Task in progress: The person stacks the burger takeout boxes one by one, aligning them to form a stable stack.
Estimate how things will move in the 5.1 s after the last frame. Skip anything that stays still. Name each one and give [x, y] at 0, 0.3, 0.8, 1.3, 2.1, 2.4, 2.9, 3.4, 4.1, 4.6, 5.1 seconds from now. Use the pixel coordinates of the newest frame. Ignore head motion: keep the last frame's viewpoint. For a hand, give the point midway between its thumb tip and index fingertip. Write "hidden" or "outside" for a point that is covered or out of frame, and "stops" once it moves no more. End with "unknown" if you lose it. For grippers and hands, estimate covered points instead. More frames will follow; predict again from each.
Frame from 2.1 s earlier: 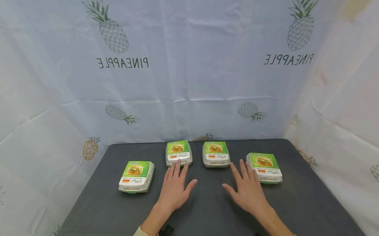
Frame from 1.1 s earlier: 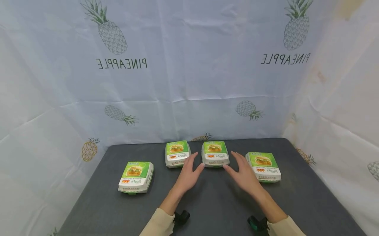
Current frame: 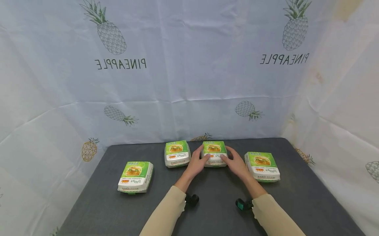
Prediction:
green and white burger box: [214, 153] [214, 155] [215, 160] [213, 167] [208, 177] [207, 180] [206, 185] stops
left hand: [207, 150] [207, 151] [207, 156] [206, 163] [199, 174] [197, 177] [196, 182] [195, 185] stops
right hand: [224, 151] [225, 151] [223, 156] [222, 162] [218, 172] [217, 176] [217, 181] [217, 183] [217, 185] [225, 182] [240, 178]

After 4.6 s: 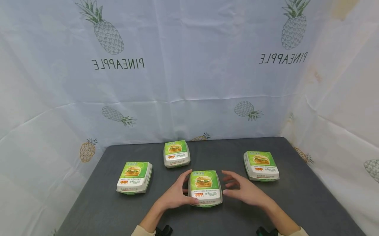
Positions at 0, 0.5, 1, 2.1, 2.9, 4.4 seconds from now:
green and white burger box: [261, 166] [261, 166] [261, 166] [261, 166] [261, 165] [250, 166]
right hand: [224, 182] [239, 177] [254, 169] [271, 167] [270, 166] [259, 165]

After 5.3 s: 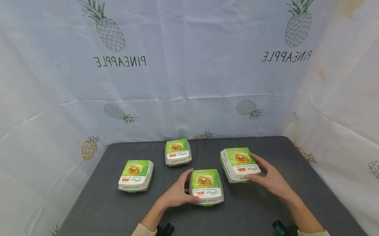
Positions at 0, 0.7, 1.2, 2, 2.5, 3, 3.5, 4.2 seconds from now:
green and white burger box: [240, 165] [229, 170] [224, 173] [215, 175] [211, 176] [207, 176] stops
left hand: [196, 184] [196, 184] [196, 184] [196, 183] [194, 177] stops
right hand: [251, 165] [240, 170] [234, 174] [229, 176] [225, 177] [221, 176] stops

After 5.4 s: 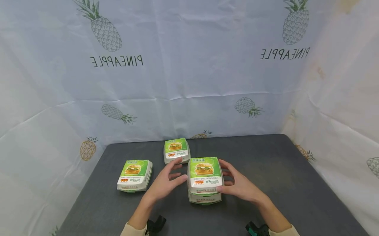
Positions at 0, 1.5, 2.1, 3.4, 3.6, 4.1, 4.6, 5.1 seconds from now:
green and white burger box: [176, 151] [178, 150] [179, 148] [183, 137] [184, 138] [189, 142] [195, 149] [198, 155]
left hand: [183, 168] [174, 151] [175, 148] [178, 138] [179, 138] [184, 143] [189, 150] [193, 155]

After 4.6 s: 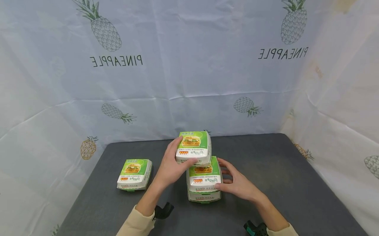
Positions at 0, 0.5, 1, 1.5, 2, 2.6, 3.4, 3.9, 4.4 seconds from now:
green and white burger box: [194, 148] [197, 154] [199, 154] [201, 155] [203, 155] [205, 159] stops
left hand: [188, 149] [192, 153] [194, 155] [197, 157] [192, 158] [190, 162] [190, 164] stops
right hand: [217, 172] [219, 170] [218, 161] [216, 158] [219, 157] [221, 161] stops

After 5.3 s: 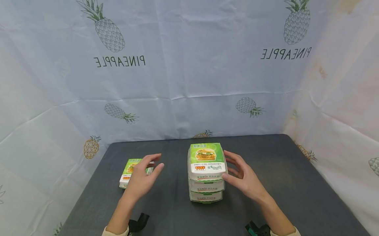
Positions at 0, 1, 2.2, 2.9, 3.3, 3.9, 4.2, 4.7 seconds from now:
green and white burger box: [134, 172] [134, 172] [139, 172] [144, 168] [146, 163] [150, 156] [153, 152] [159, 146]
left hand: [161, 163] [132, 167] [133, 174] [137, 169] [139, 165] [143, 157] [146, 154] [151, 149]

